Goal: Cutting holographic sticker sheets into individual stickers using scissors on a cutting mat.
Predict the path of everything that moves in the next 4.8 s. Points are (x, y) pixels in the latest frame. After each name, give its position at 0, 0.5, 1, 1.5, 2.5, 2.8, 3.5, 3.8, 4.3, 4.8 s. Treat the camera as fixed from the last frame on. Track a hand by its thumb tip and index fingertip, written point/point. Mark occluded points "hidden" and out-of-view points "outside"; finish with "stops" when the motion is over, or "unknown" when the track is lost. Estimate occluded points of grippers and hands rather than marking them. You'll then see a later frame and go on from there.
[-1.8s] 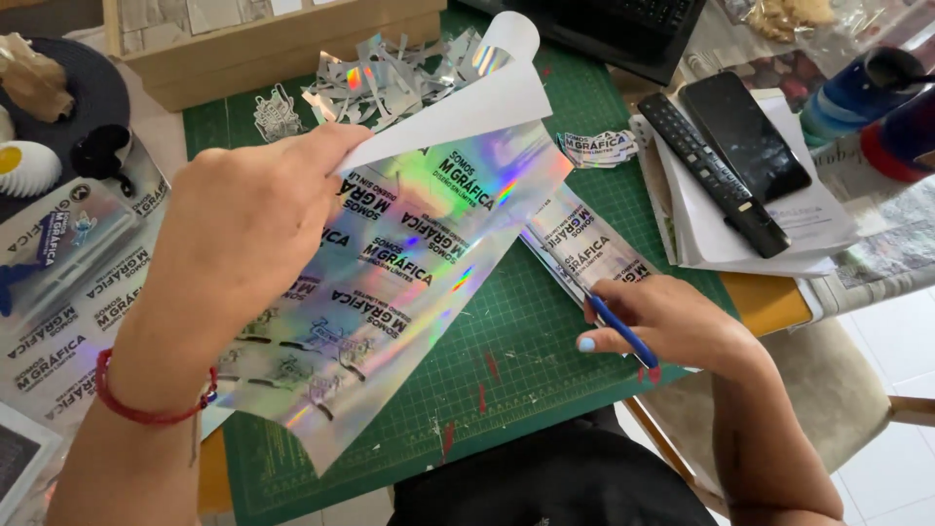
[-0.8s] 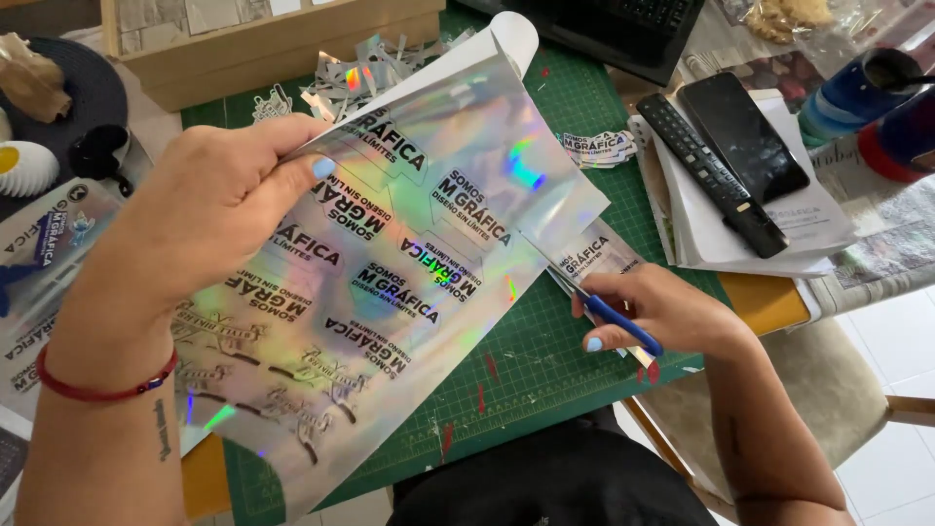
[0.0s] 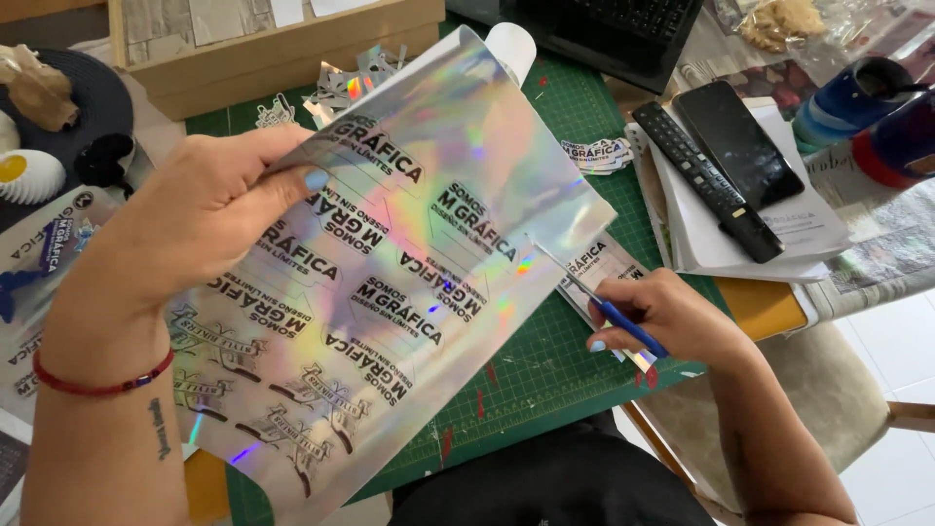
blue-handled scissors: (596, 300) (589, 287) (586, 280) (575, 267) (561, 264) (551, 263) (518, 270) (501, 274) (484, 267) (584, 158)
holographic sticker sheet: (380, 278) (396, 288) (405, 291) (410, 305) (423, 331) (424, 352) (415, 381) (397, 394) (397, 401) (366, 403)
left hand: (312, 186)/(334, 198) (328, 191)/(305, 221) (346, 199)/(349, 222) (370, 211)/(346, 239) (401, 215)/(383, 256) (413, 229)/(402, 269) (422, 264)/(413, 292) (423, 280)/(412, 314) (429, 289)/(432, 318) (359, 288)/(358, 322)
right hand: (587, 348)/(605, 329) (576, 334)/(602, 318) (572, 318)/(580, 295) (563, 290)/(577, 289) (535, 295)/(531, 266) (530, 290)/(539, 269) (516, 296)/(528, 286) (502, 303)/(509, 290) (487, 304)/(472, 283) (556, 216)/(550, 185)

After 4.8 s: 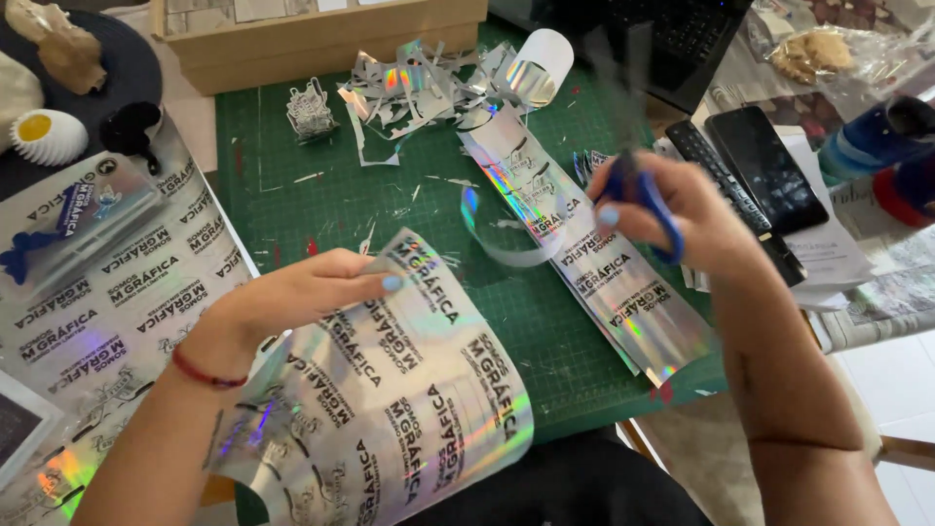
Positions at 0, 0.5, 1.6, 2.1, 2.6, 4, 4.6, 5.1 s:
blue-handled scissors: (628, 168) (531, 235) (597, 11) (608, 26) (611, 356) (523, 329) (530, 322) (522, 309)
holographic sticker sheet: (387, 394) (405, 378) (412, 360) (403, 303) (358, 153) (395, 162) (396, 150) (401, 160)
curled blank holographic offcut: (504, 234) (495, 227) (555, 52) (543, 57) stops
left hand: (388, 278)/(384, 313) (426, 265)/(424, 299) (424, 258)/(391, 275) (391, 199)/(407, 220) (204, 89)/(202, 133) (178, 33)/(212, 40) (280, 82)/(240, 12) (295, 91)/(286, 45)
right hand: (595, 223)/(590, 192) (536, 254)/(529, 214) (585, 44)/(593, 20) (586, 49)/outside (593, 405)/(599, 371) (509, 370)/(525, 362) (516, 365)/(533, 356) (511, 354)/(523, 346)

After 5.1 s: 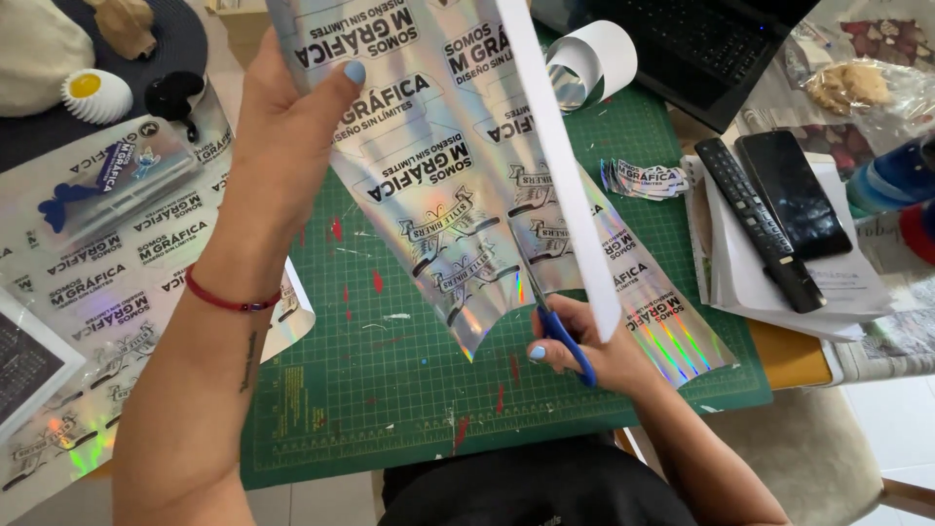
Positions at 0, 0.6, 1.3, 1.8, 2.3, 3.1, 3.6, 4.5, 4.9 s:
blue-handled scissors: (544, 307) (548, 307) (541, 307) (547, 303) (570, 280) (575, 277) (566, 276) (578, 264) (576, 270)
holographic sticker sheet: (446, 146) (470, 139) (497, 126) (490, 132) (564, 132) (569, 134) (565, 137) (576, 147) (578, 152)
left hand: (354, 68)/(350, 22) (372, 75)/(368, 24) (395, 77)/(377, 0) (412, 95)/(399, 33) (471, 219)/(485, 156) (471, 220)/(489, 168) (475, 227)/(465, 222) (477, 251)/(504, 232) (477, 267)/(485, 269)
right hand: (529, 350)/(541, 344) (532, 343)/(537, 340) (528, 347)/(529, 338) (539, 348)/(543, 345) (551, 315)/(550, 320) (571, 328)/(552, 319) (546, 312)/(534, 300) (549, 291)/(534, 270) (539, 300)/(541, 285)

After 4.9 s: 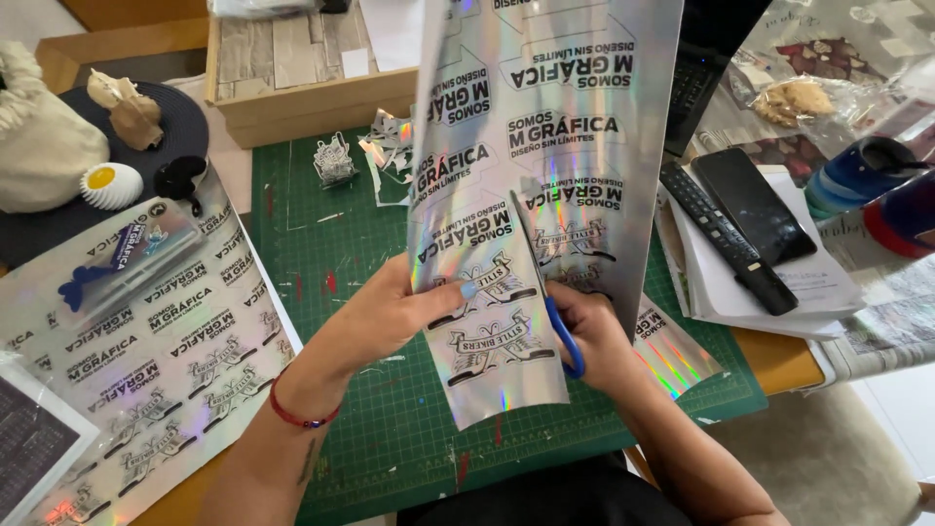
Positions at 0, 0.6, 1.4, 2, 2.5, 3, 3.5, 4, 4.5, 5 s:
blue-handled scissors: (545, 295) (539, 297) (554, 296) (563, 282) (568, 267) (581, 268) (571, 240) (548, 230) (672, 270) (718, 296)
holographic sticker sheet: (533, 190) (511, 217) (523, 222) (531, 260) (526, 274) (517, 288) (502, 302) (456, 299) (366, 278) (611, 245)
holographic sticker strip: hidden hidden hidden hidden hidden hidden hidden (613, 175) (519, 230) (519, 230)
left hand: (455, 302)/(462, 303) (444, 260)/(438, 302) (469, 276)/(472, 311) (489, 304)/(503, 329) (501, 313)/(529, 332) (498, 339)/(533, 345) (484, 348)/(522, 339) (452, 365)/(465, 364) (408, 324)/(422, 304) (516, 264)/(515, 250)
right hand: (513, 326)/(516, 313) (511, 325)/(504, 302) (514, 320)/(511, 293) (522, 306)/(516, 276) (534, 290)/(522, 262) (542, 271)/(528, 250) (534, 264)/(526, 249) (520, 272)/(519, 257) (622, 306)/(630, 275) (672, 324)/(686, 299)

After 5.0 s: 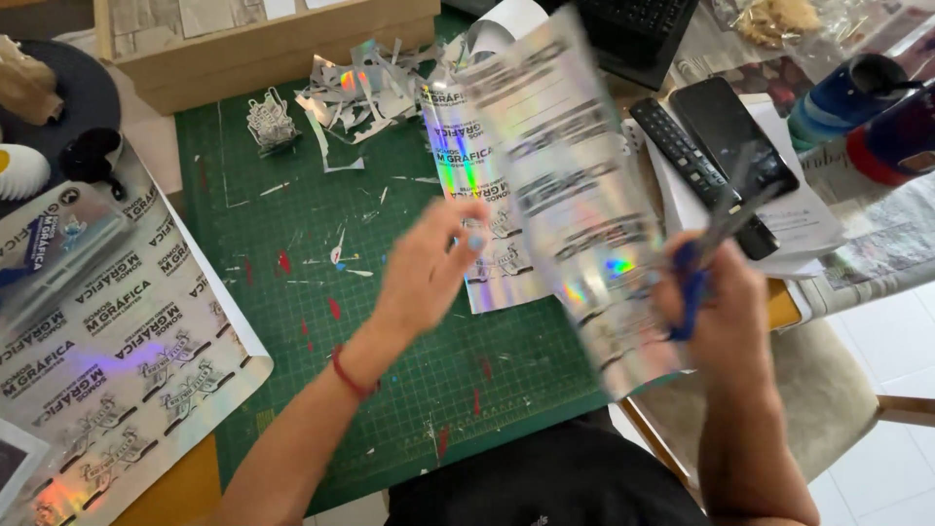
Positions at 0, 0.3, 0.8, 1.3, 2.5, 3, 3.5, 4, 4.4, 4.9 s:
blue-handled scissors: (701, 248) (768, 233) (596, 251) (605, 251) (407, 94) (554, 173) (578, 167) (581, 178) stops
holographic sticker sheet: (584, 205) (653, 183) (543, 219) (532, 244) (351, 166) (339, 169) stops
holographic sticker strip: (482, 197) (483, 185) (316, 176) (88, 215) (76, 186) (459, 199) (522, 192) (511, 194) stops
stack of holographic sticker strips: (668, 349) (668, 349) (668, 349) (476, 272) (286, 179) hidden hidden hidden hidden hidden
small pile of cut-out stickers: (272, 121) (272, 121) (272, 121) (272, 121) (272, 121) (272, 121) (272, 121) (272, 126) (278, 127) (252, 131)
left hand: (480, 234)/(481, 214) (447, 194)/(424, 145) (291, 214)/(239, 160) (33, 236)/outside (111, 225)/outside (421, 249)/(393, 175) (312, 140)/(308, 110) (243, 121)/(227, 86) (251, 127)/(258, 103) (221, 113)/(255, 104)
right hand: (653, 281)/(667, 254) (714, 264)/(732, 242) (604, 253)/(606, 214) (607, 277)/(604, 235) (424, 103)/(388, 77) (516, 216)/(533, 175) (548, 206)/(561, 168) (546, 213)/(559, 178) stops

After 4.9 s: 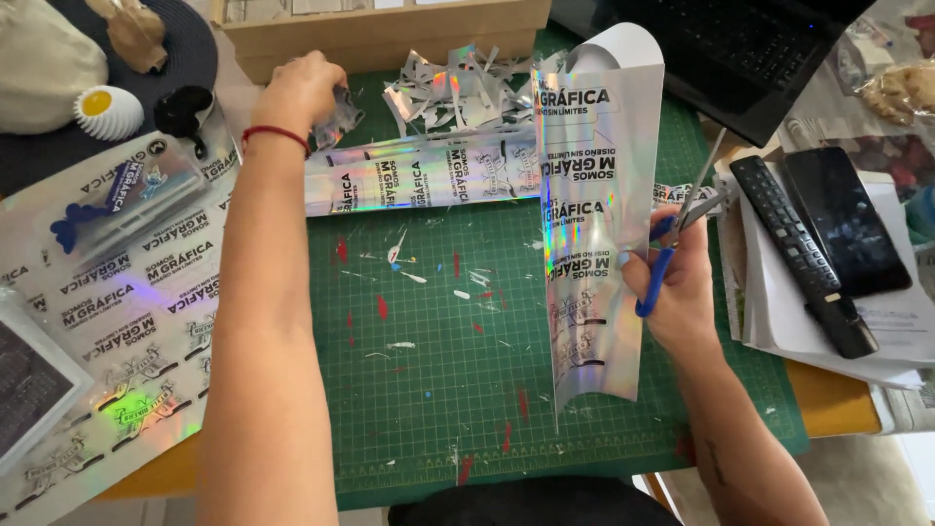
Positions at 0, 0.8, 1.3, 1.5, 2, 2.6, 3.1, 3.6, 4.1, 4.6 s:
blue-handled scissors: (673, 231) (661, 238) (662, 238) (674, 249) (673, 241) (572, 364) (590, 336) (624, 313) (599, 331) (609, 342)
holographic sticker strip: (595, 231) (581, 236) (580, 229) (583, 222) (516, 185) (478, 204) (437, 186) (395, 197) (368, 234) (388, 184)
left hand: (313, 91)/(346, 88) (347, 132)/(333, 79) (483, 191)/(448, 104) (573, 311)/(516, 221) (510, 279)/(505, 290) (446, 256)/(449, 216) (466, 267)/(472, 249) (475, 287)/(483, 285) (475, 269)/(488, 299) (481, 271)/(482, 265)
right hand: (623, 259)/(649, 229) (613, 264)/(638, 233) (623, 260)/(647, 226) (631, 254)/(666, 226) (606, 274)/(644, 231) (556, 415)/(563, 387) (570, 380)/(576, 359) (595, 352)/(600, 331) (578, 374)/(578, 349) (592, 385)/(602, 361)

